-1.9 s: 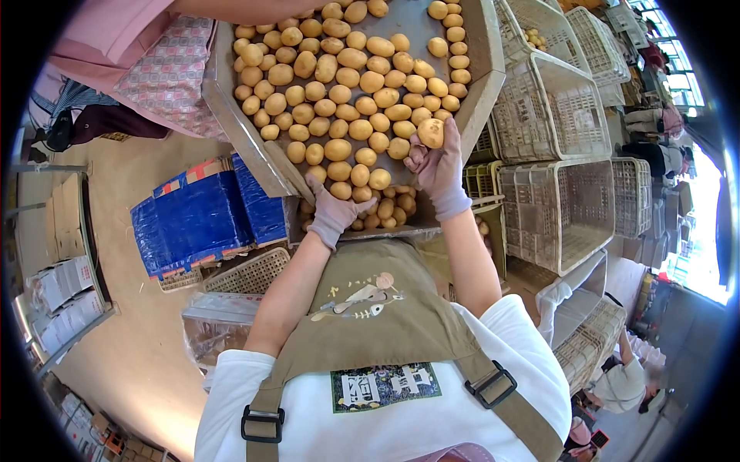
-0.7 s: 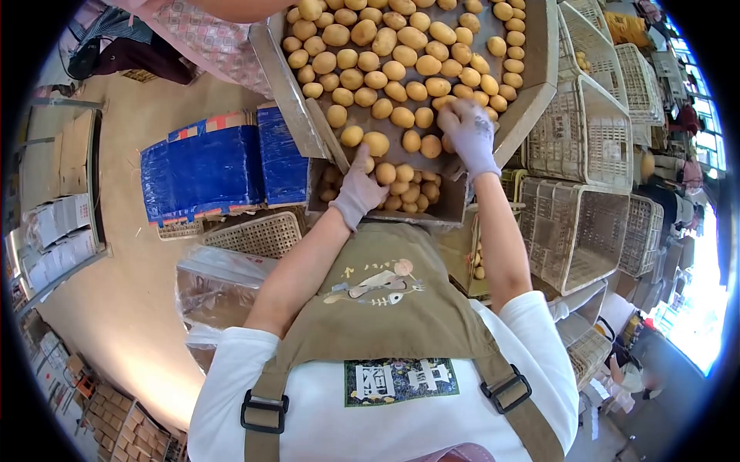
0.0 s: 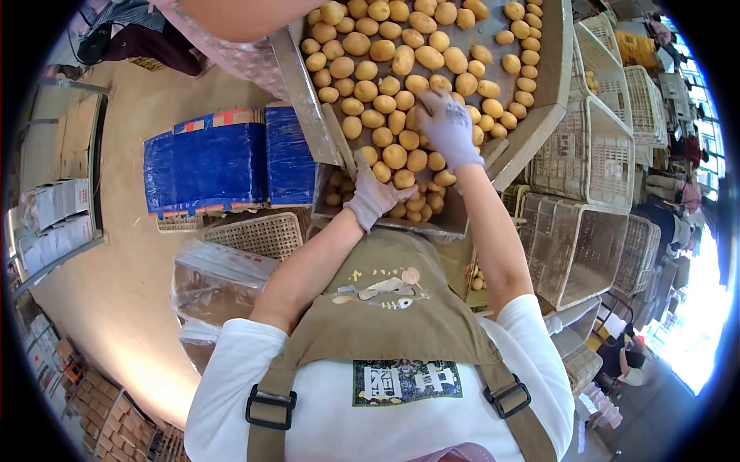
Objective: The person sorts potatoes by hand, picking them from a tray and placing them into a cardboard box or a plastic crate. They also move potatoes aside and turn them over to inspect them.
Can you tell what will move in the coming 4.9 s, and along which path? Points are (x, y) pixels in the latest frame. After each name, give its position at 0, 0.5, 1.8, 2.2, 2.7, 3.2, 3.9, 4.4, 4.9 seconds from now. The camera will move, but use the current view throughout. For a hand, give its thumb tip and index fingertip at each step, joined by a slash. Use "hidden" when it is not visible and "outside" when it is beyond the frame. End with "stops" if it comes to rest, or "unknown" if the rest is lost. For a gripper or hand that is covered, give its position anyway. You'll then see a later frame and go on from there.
oblong yellow potato: (417, 115) (419, 75) hidden hidden hidden hidden hidden hidden hidden
small yellow potato: hidden hidden hidden (431, 89) (431, 89) (407, 100) hidden hidden hidden
large golden potato: (356, 44) (356, 44) (356, 44) (356, 44) (356, 44) (356, 44) (356, 44) (386, 82) (437, 135)
left hand: (357, 148)/(396, 150) (357, 148)/(396, 146) (362, 144)/(399, 142) (389, 163)/(389, 157) (360, 145)/(395, 154) (354, 142)/(394, 147) (358, 144)/(396, 146) (353, 144)/(394, 145) (358, 148)/(392, 143)
right hand: (417, 105)/(420, 100) (425, 91)/(434, 65) (665, 111)/(683, 102) (411, 185)/(411, 158) (406, 168)/(405, 140) (389, 120)/(384, 91) (505, 218)/(522, 202) (382, 88)/(393, 56) (440, 146)/(445, 112)

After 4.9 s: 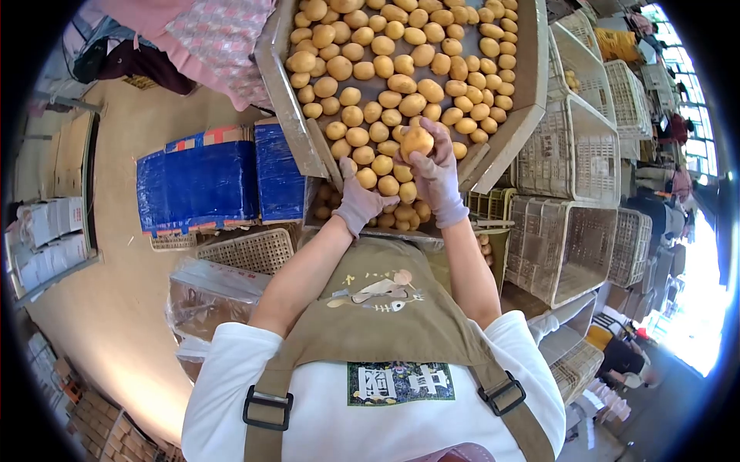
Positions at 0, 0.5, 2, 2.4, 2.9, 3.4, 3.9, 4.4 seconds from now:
large golden potato: (416, 142) (463, 146) hidden hidden hidden hidden hidden hidden
golden oval potato: hidden hidden (451, 103) (487, 200) hidden hidden hidden hidden
small yellow potato: hidden hidden (374, 121) (374, 121) (374, 118) (491, 234) hidden hidden
right hand: (419, 152)/(423, 120) (471, 149)/(471, 124) (448, 110)/(446, 93) (480, 202)/(493, 182) (372, 133)/(368, 117) (489, 240)/(501, 224) (448, 117)/(446, 100) (467, 191)/(475, 169)

